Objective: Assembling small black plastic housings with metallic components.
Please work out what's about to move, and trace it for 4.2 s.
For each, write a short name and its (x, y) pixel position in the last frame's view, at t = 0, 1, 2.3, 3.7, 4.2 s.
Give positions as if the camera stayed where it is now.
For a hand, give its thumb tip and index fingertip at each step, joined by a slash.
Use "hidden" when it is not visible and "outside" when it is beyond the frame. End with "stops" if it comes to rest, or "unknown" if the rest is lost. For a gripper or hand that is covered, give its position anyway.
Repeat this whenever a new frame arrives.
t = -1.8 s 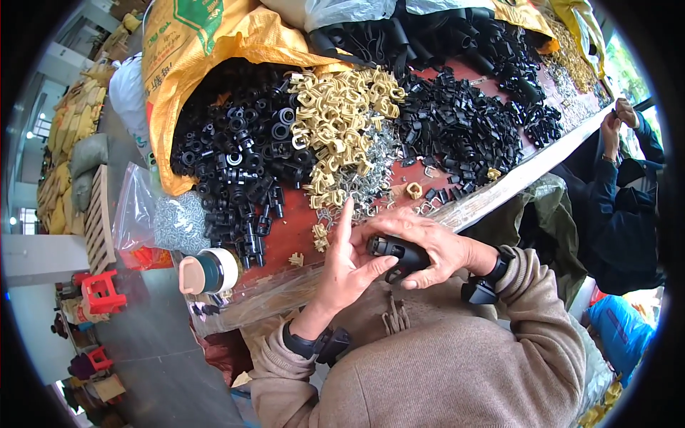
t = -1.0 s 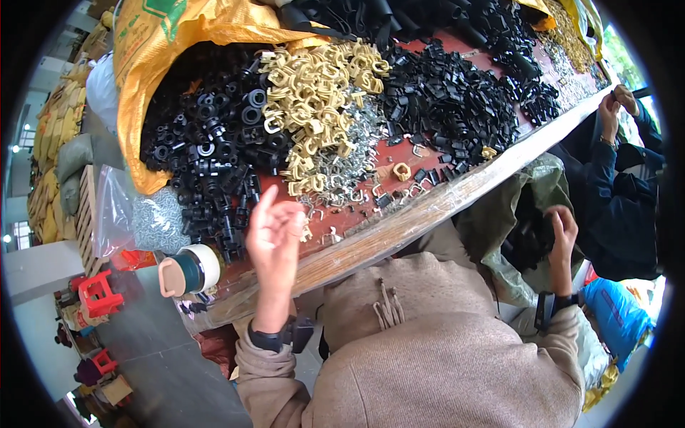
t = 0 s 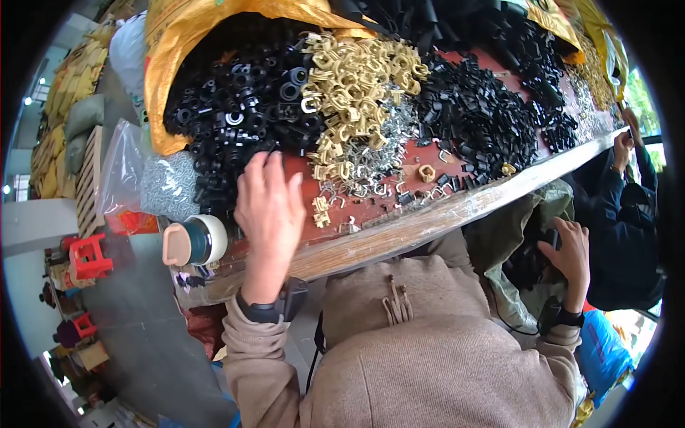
black plastic stem fitting: hidden (310, 195) (368, 197) (366, 195) (352, 178)
left hand: (297, 178)/(277, 153) (308, 195)/(300, 186) (349, 201)/(364, 195) (352, 204)/(368, 193) (335, 190)/(347, 182)
right hand: (535, 251)/(546, 222) (412, 162)/(419, 156) (403, 209)/(404, 199) (420, 170)/(422, 164) (402, 153)/(397, 146)

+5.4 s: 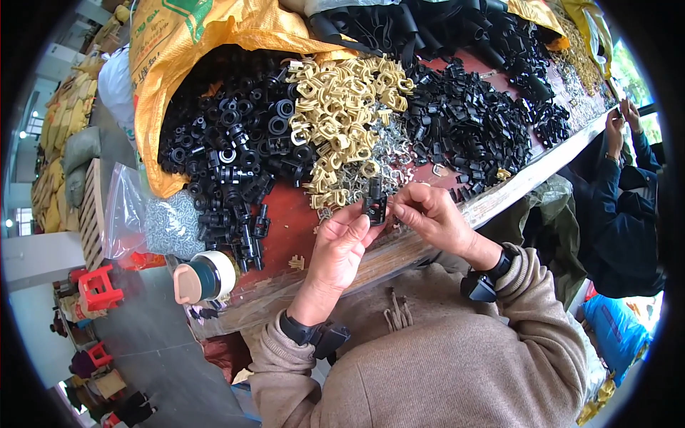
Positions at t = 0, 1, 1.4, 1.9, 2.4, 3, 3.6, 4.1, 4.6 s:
black plastic stem fitting: (375, 203) (386, 220) (364, 210) (390, 231) (397, 269) (366, 215) (388, 217) (400, 229) (380, 214)
beige plastic collar clip: hidden hidden hidden (408, 239) (404, 266) (364, 224) (386, 226) (397, 235) (375, 225)
small black plastic tab: hidden hidden hidden hidden hidden hidden (439, 195) (405, 245) (382, 213)
left hand: (362, 217)/(372, 199) (377, 240)/(385, 226) (354, 220)/(359, 209) (373, 237)/(384, 224) (389, 259)/(401, 253) (361, 230)/(371, 219) (381, 230)/(387, 219) (393, 243)/(399, 227) (371, 229)/(379, 213)
right hand: (397, 210)/(402, 212) (405, 243)/(401, 236) (376, 175)/(369, 159) (419, 249)/(412, 227) (420, 276)/(406, 257) (455, 171)/(461, 161) (444, 179)/(447, 179) (404, 234)/(409, 228) (452, 149)/(458, 150)

